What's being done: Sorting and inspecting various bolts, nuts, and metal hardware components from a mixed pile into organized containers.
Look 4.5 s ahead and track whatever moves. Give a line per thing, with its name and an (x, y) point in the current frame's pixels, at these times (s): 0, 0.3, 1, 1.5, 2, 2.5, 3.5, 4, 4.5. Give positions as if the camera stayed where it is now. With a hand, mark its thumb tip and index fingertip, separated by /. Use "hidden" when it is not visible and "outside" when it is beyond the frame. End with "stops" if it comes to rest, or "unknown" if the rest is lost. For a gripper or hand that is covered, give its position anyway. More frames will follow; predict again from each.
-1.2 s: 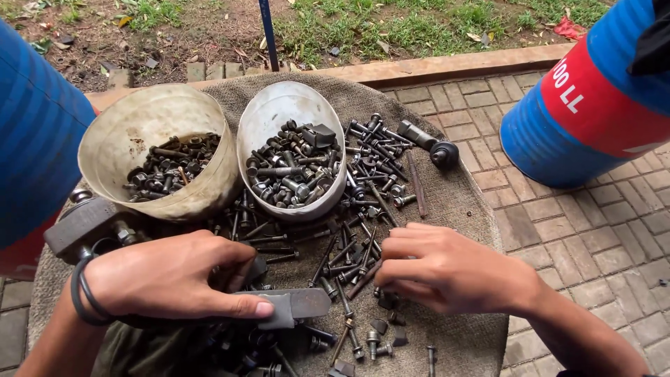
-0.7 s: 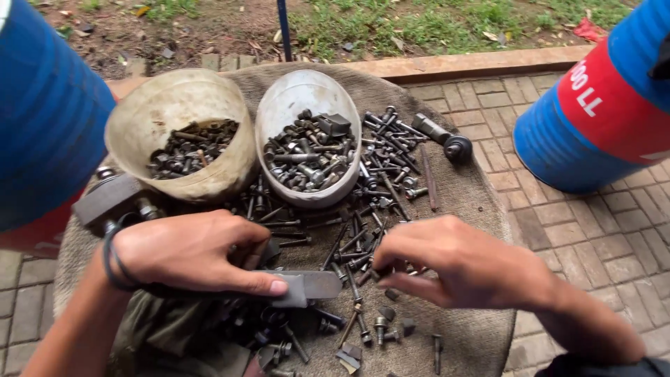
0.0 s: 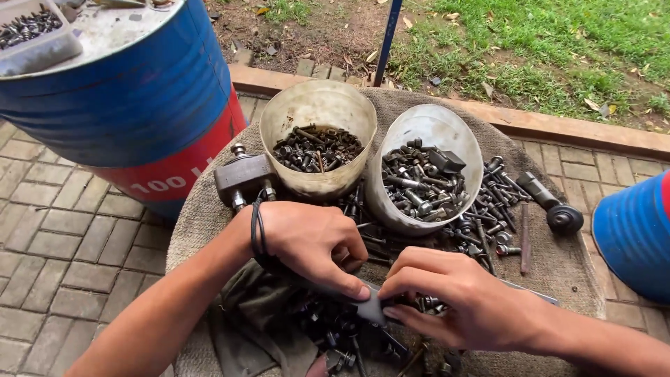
long flat metal blade: (327, 290) (331, 288) (323, 284) (333, 295) (329, 305) (337, 331) (338, 322) stops
small gray sandpaper piece: (370, 306) (370, 296) (364, 293) (377, 293) (359, 281) (367, 293) stops
small dark bolt: (389, 303) (378, 301) (382, 286) (390, 267) hidden hidden (390, 279) (388, 289) (385, 293)
left hand: (359, 293)/(320, 272) (361, 281)/(331, 268) (352, 278)/(318, 265) (359, 282)/(308, 269) (360, 280)/(300, 309) (363, 295)/(325, 294) (360, 280)/(307, 297) stops
right hand: (397, 313)/(385, 298) (388, 306)/(374, 296) (375, 291)/(372, 280) (387, 274)/(386, 262) (376, 289)/(371, 276) (392, 285)/(382, 282) (390, 286)/(388, 275) (388, 296)/(382, 285) (384, 300)/(381, 288)

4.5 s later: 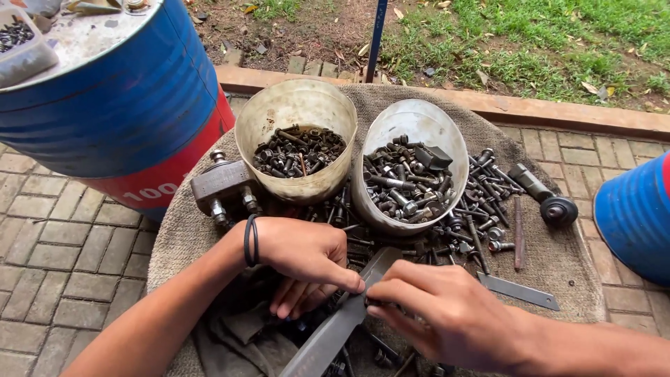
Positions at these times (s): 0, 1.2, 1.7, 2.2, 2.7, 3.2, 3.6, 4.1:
small gray sandpaper piece: (358, 302) (370, 287) (363, 295) (365, 297) (368, 294) (369, 293) (363, 298) (370, 296)
small dark bolt: (377, 303) (388, 268) (385, 284) (388, 287) (389, 279) (390, 274) (383, 288) (388, 282)
right hand: (377, 309)/(372, 298) (391, 275)/(388, 264) (385, 296)/(379, 276) (393, 297)/(378, 280) (391, 288)/(379, 273) (392, 286)/(384, 270) (385, 298)/(377, 283) (393, 291)/(384, 279)

